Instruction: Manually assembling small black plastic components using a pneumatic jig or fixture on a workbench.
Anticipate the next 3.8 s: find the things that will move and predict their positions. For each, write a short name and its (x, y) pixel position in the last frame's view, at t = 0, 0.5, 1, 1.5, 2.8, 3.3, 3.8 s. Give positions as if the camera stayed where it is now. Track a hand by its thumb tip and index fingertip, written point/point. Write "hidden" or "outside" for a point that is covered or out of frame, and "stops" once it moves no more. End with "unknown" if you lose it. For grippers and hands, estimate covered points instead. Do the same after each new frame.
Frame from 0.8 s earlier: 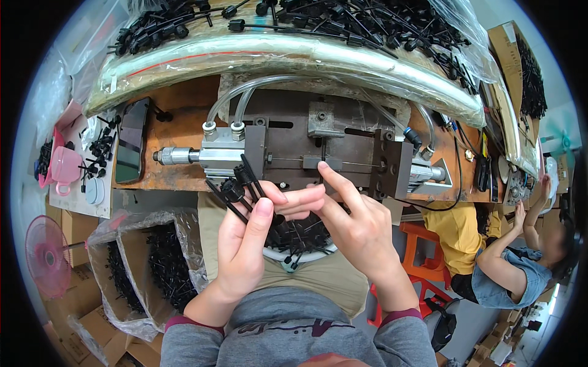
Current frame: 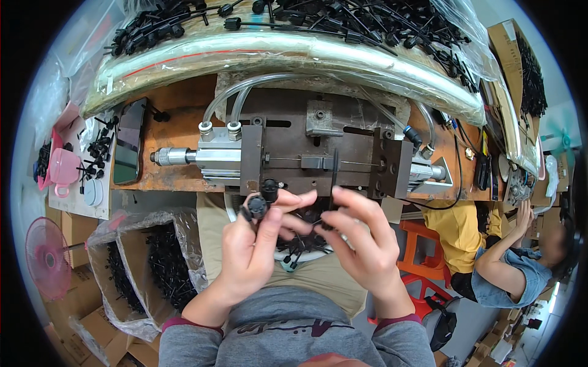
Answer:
bunch of black plastic stems: (260, 202) (248, 218) (305, 270) (275, 251) (307, 281) (233, 243) (254, 232)
black plastic stem with cap: (334, 182) (321, 156) (320, 180) hidden hidden hidden hidden
black plastic stem with cap: hidden hidden (324, 262) (320, 157) hidden hidden hidden
black plastic stem with cap: hidden hidden hidden hidden (324, 250) (306, 260) (300, 233)
left hand: (276, 207)/(296, 200) (265, 218)/(279, 213) (298, 246)/(313, 224) (289, 244)/(280, 224) (307, 256)/(311, 240) (285, 242)/(286, 224) (278, 217)/(291, 217)
right hand: (325, 232)/(328, 215) (319, 212)/(322, 199) (327, 276)/(322, 247) (323, 213)/(323, 198) (337, 268)/(327, 243) (336, 281)/(342, 265) (310, 248)/(318, 242)

